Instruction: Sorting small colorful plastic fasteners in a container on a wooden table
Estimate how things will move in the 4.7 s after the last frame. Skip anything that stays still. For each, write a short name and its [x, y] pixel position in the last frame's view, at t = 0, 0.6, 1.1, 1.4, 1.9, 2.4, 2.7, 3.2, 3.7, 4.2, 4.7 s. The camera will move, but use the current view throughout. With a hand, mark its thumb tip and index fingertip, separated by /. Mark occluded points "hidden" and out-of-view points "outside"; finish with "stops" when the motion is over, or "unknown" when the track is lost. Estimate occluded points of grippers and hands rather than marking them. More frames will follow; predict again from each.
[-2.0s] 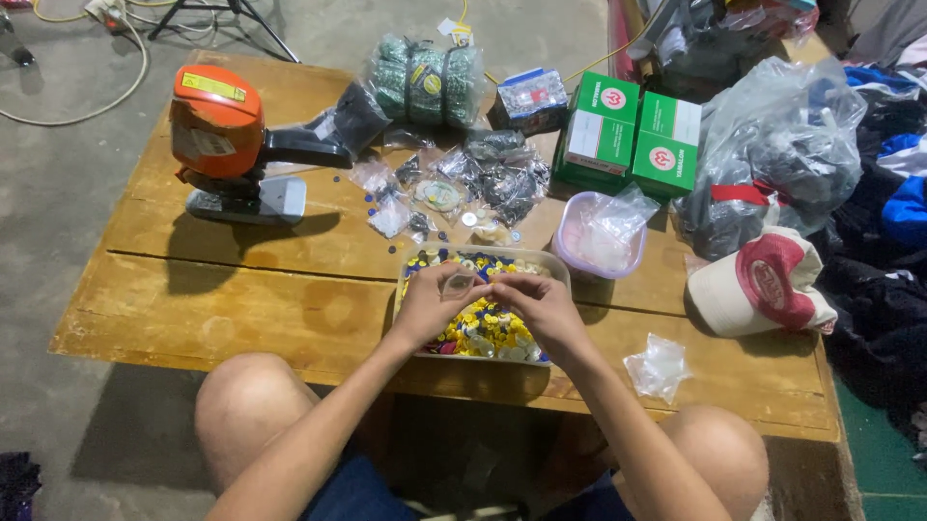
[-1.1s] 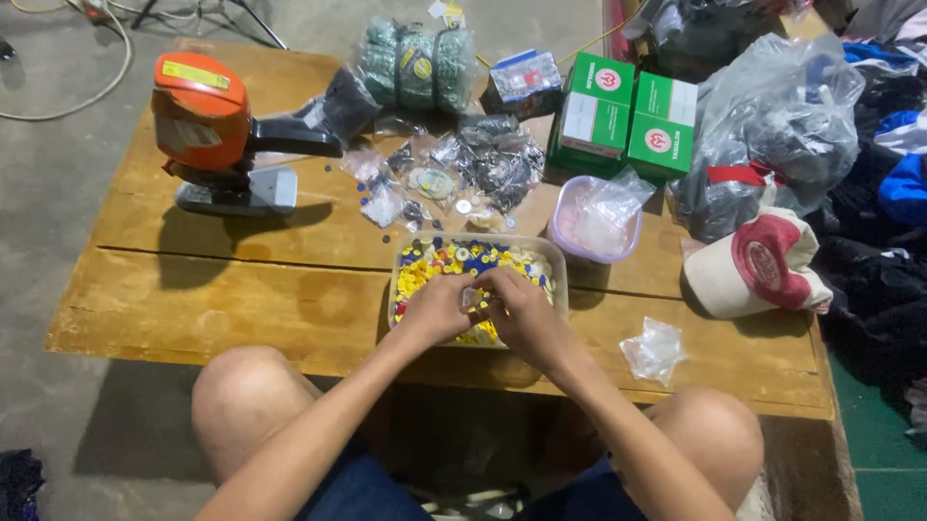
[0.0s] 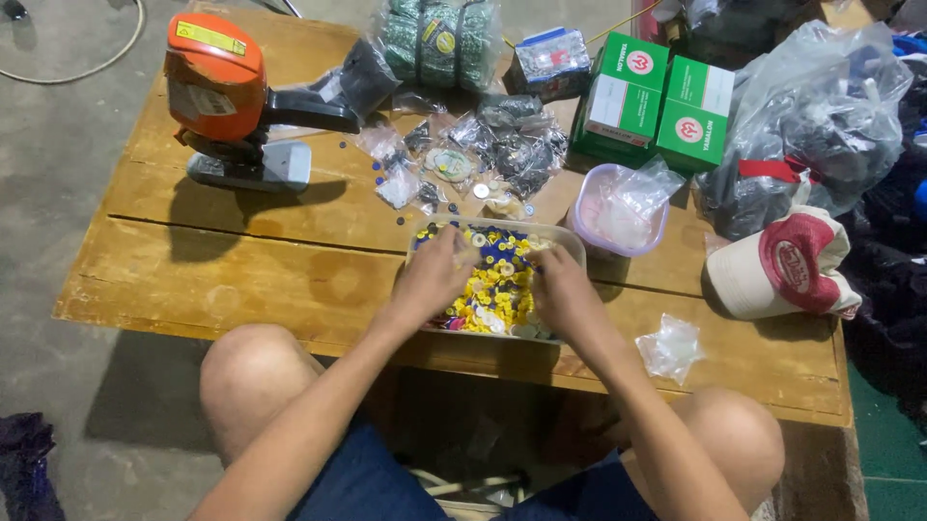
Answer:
small clear plastic bag with yellow fasteners: [466, 258] [472, 267] [468, 261] [477, 286] [472, 277] [486, 296] [482, 293] [477, 263] [479, 262] [480, 267] [468, 255]
left hand: [472, 268]/[464, 251] [477, 281]/[474, 266] [462, 271]/[472, 251] [471, 303]/[477, 286] [462, 295]/[480, 272] [477, 309]/[489, 293] [477, 304]/[487, 291] [496, 271]/[494, 258] [495, 264]/[497, 249] [499, 274]/[503, 258] [482, 264]/[488, 253]
right hand: [536, 281]/[526, 260] [509, 280]/[494, 263] [520, 273]/[503, 263] [492, 328]/[490, 300] [508, 291]/[499, 282] [501, 321]/[500, 308] [499, 306]/[493, 300] [499, 272]/[504, 256] [501, 264]/[506, 249] [500, 274]/[495, 259] [514, 272]/[501, 255]

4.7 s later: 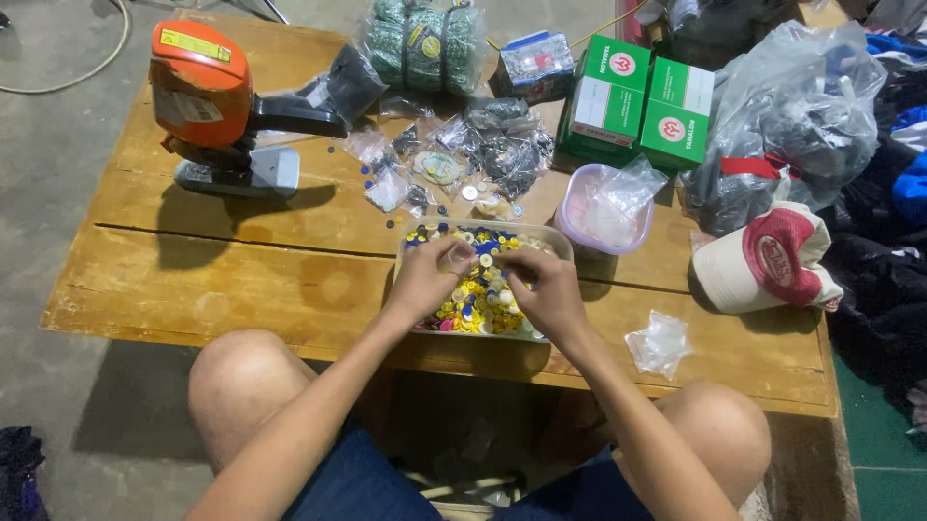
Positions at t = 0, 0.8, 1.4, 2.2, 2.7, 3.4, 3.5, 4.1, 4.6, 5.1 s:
small clear plastic bag with yellow fasteners: [458, 256] [470, 277] [462, 279] [459, 267] [459, 263] [461, 269] [458, 268] [453, 264] [449, 258] [464, 278]
left hand: [472, 265]/[477, 254] [493, 287]/[498, 269] [469, 290]/[468, 277] [477, 275]/[479, 262] [480, 272]/[481, 260] [483, 272]/[487, 258] [486, 270]/[490, 255] [486, 264]/[488, 251] [481, 254]/[482, 246] [476, 299]/[482, 289]
right hand: [504, 272]/[491, 256] [497, 280]/[475, 262] [488, 297]/[477, 287] [483, 280]/[484, 266] [486, 270]/[489, 251] [489, 263]/[488, 250] [490, 262]/[489, 249] [495, 257]/[494, 245] [489, 258]/[488, 245] [481, 279]/[473, 265]

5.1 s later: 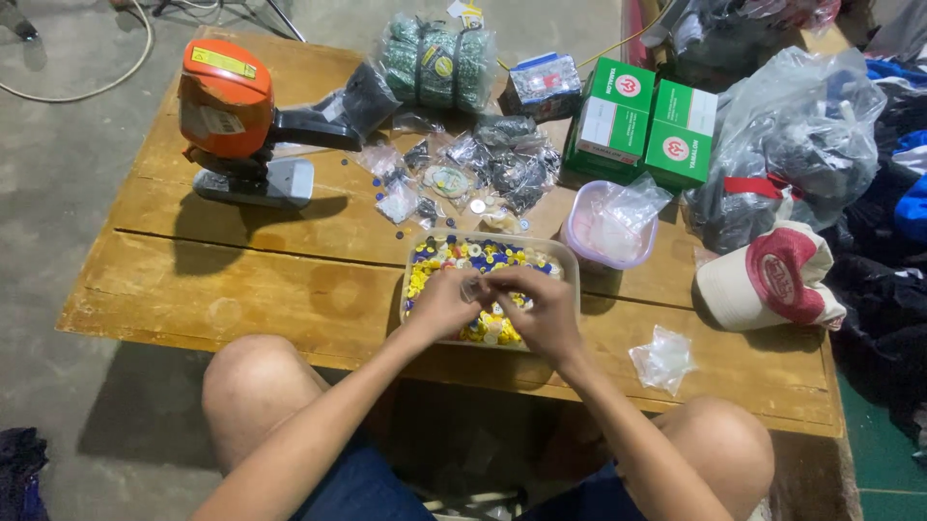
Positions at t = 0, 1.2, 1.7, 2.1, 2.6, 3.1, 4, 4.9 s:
small clear plastic bag with yellow fasteners: [472, 289] [478, 288] [487, 272] [493, 267] [494, 263] [483, 251] [470, 318] [468, 313]
left hand: [483, 310]/[489, 301] [501, 307]/[500, 275] [498, 285]/[502, 269] [504, 288]/[502, 261] [500, 288]/[497, 250] [493, 268]/[485, 243] [460, 327]/[476, 311] [476, 323]/[475, 322]
right hand: [489, 290]/[482, 276] [496, 286]/[493, 280] [517, 261]/[517, 255] [527, 254]/[526, 251] [537, 247]/[531, 248] [536, 260]/[525, 250] [509, 308]/[506, 304] [483, 329]/[480, 317]

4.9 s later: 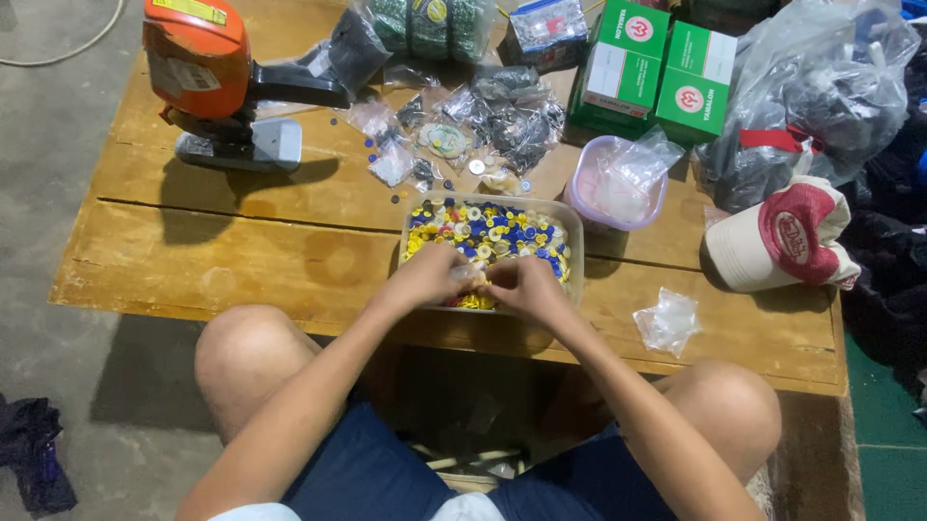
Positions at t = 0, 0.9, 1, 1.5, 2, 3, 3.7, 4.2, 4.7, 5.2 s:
small clear plastic bag with yellow fasteners: [466, 278] [468, 253] [467, 252] [476, 238] [484, 254] [487, 252] [481, 243] [496, 242] [497, 237] [481, 229]
left hand: [475, 288]/[473, 286] [486, 257]/[486, 244] [481, 255]/[480, 244] [493, 237]/[482, 224] [495, 273]/[490, 242] [499, 273]/[487, 240] [496, 252]/[480, 224] [512, 268]/[508, 205] [507, 260]/[511, 210] [496, 248]/[486, 207]
right hand: [482, 293]/[479, 281] [495, 256]/[497, 238] [496, 255]/[498, 239] [505, 246]/[506, 230] [510, 243]/[512, 228] [513, 257]/[497, 227] [524, 235]/[501, 246] [510, 234]/[491, 248] [500, 250]/[490, 255] [523, 222]/[523, 203]

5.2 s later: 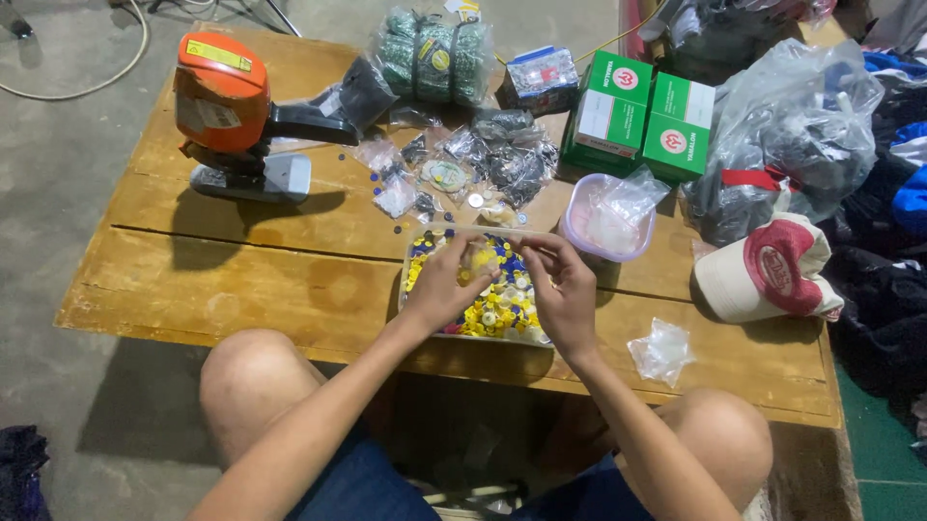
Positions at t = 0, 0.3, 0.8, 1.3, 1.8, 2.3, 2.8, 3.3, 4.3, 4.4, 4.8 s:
small clear plastic bag with yellow fasteners: [481, 259] [487, 270] [486, 270] [492, 271] [493, 276] [493, 282] [493, 292] [501, 284] [475, 287] stops
left hand: [495, 277]/[486, 239] [500, 291]/[503, 247] [502, 292]/[508, 240] [501, 287]/[511, 261] [515, 298]/[508, 263] [511, 311]/[508, 273] [487, 314]/[504, 277] [491, 311]/[501, 283] [465, 302]/[472, 285] [464, 302]/[470, 286] [471, 307]/[474, 291]
right hand: [521, 253]/[521, 235] [503, 265]/[505, 257] [500, 284]/[502, 281] [507, 266]/[516, 269] [528, 246]/[530, 261] [511, 260]/[516, 281] [498, 274]/[513, 289] [488, 292]/[492, 297] [492, 319]/[488, 295] [491, 318]/[487, 295] [487, 312]/[487, 294]

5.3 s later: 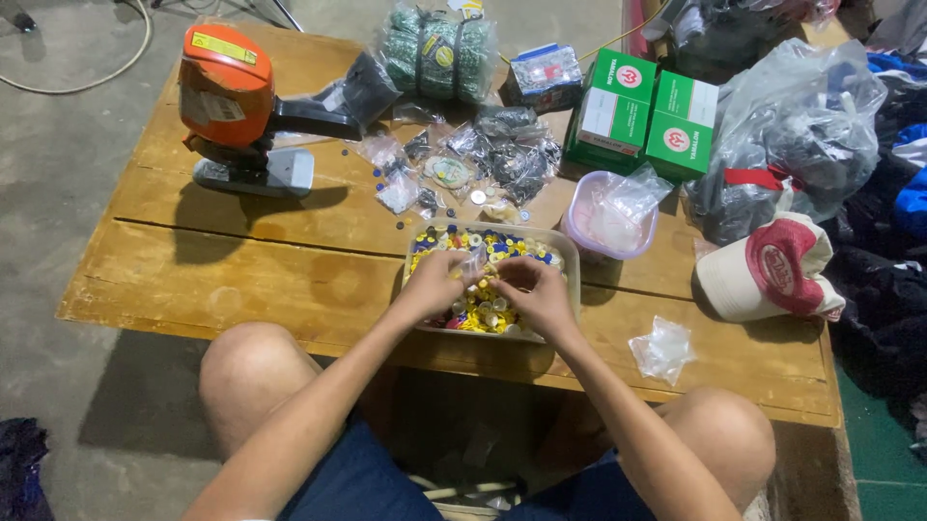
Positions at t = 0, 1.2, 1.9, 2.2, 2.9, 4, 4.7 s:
small clear plastic bag with yellow fasteners: [472, 266] [469, 263] [474, 275] [479, 284] [481, 286] [478, 282] [463, 260]
left hand: [477, 280]/[483, 272] [486, 266]/[486, 255] [502, 293]/[492, 263] [502, 301]/[492, 284] [477, 304]/[481, 288] [489, 289]/[481, 281] [478, 265]/[461, 258]
right hand: [487, 285]/[494, 265] [494, 271]/[495, 258] [515, 256]/[515, 244] [503, 266]/[504, 251] [501, 282]/[487, 269] [486, 285]/[493, 276] [540, 239]/[537, 231]

